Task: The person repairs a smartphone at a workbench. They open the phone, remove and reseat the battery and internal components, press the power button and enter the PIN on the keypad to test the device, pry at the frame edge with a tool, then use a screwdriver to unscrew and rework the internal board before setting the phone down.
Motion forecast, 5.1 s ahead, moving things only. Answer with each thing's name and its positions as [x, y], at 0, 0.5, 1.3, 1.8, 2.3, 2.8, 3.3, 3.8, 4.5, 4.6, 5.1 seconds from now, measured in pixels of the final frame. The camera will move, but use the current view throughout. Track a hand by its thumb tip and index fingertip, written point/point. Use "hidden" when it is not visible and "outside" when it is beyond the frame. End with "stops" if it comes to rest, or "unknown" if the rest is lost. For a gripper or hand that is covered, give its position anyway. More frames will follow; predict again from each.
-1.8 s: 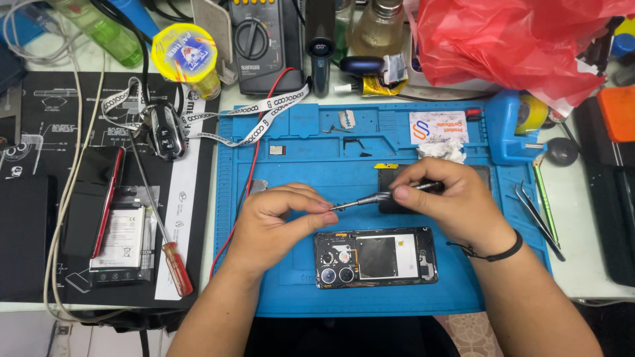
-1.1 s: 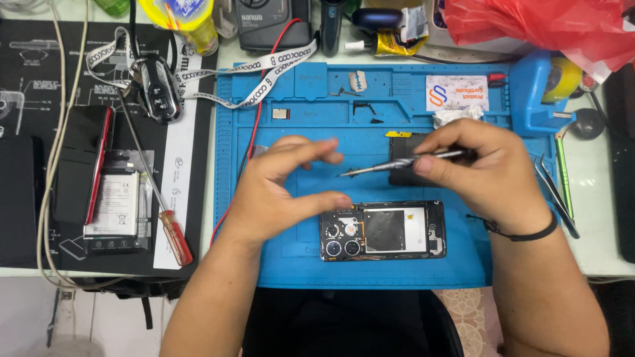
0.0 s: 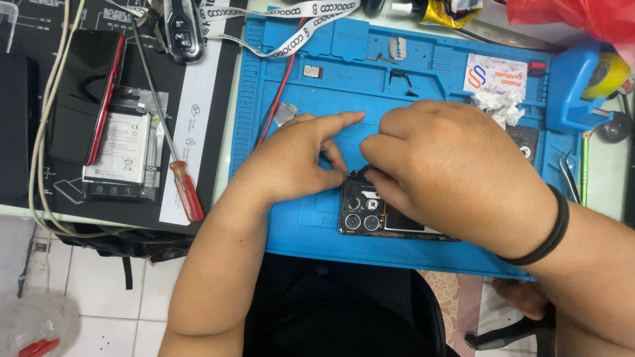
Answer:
silver precision screwdriver: [363, 171] [380, 166] [428, 146] [434, 138] [439, 152] [391, 163] [385, 162] hidden hidden hidden hidden
left hand: [339, 178]/[364, 116] [336, 174]/[360, 118] [362, 166]/[375, 106] [363, 152]/[371, 89] [344, 158]/[355, 80] [335, 173]/[351, 88] [339, 174]/[354, 92] [335, 181]/[360, 103] [339, 188]/[360, 108] [342, 188]/[362, 108] [337, 187]/[358, 115]
right hand: [375, 178]/[388, 167] [382, 181]/[395, 161] [443, 132]/[447, 143] [441, 144]/[458, 132] [440, 161]/[463, 140] [379, 178]/[404, 160] [374, 178]/[400, 161] [364, 185]/[366, 165] [369, 184]/[371, 161] [379, 181]/[385, 161] [379, 176]/[363, 162]

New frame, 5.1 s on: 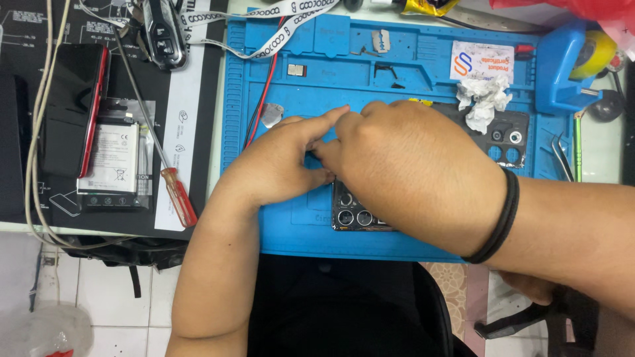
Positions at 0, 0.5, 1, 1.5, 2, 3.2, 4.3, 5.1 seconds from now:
silver precision screwdriver: hidden [418, 144] [421, 145] [425, 136] [422, 131] [453, 158] hidden hidden
left hand: [329, 181]/[345, 107] [355, 169]/[356, 150] [361, 168]/[361, 157] [357, 147]/[361, 135] [352, 139]/[351, 131] [339, 153]/[349, 102] [335, 178]/[359, 121] [339, 186]/[360, 131]
right hand: [368, 167]/[351, 154] [426, 124]/[443, 149] [429, 127]/[443, 154] [443, 115]/[443, 143] [443, 110]/[434, 132] [457, 162]/[481, 140] [359, 201]/[376, 184] [365, 198]/[375, 178]

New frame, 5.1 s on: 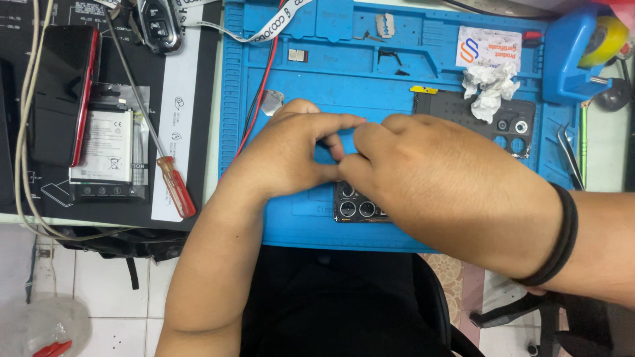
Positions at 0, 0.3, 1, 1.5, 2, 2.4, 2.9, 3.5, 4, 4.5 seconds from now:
silver precision screwdriver: hidden hidden [413, 117] [418, 115] [413, 109] [414, 109] [410, 100] [410, 168] [368, 183] hidden
left hand: [341, 178]/[363, 122] [342, 178]/[363, 123] [347, 129]/[350, 108] [358, 128]/[354, 121] [352, 111]/[350, 102] [350, 111]/[348, 100] [345, 99]/[346, 89] [337, 166]/[358, 115] [338, 169]/[360, 119] [337, 168]/[359, 121]
right hand: [370, 190]/[379, 170] [374, 189]/[377, 174] [414, 113]/[429, 108] [424, 101]/[428, 114] [427, 93]/[426, 114] [431, 92]/[422, 109] [429, 90]/[421, 107] [413, 178]/[425, 161] [375, 194]/[392, 184] [364, 197]/[378, 193]

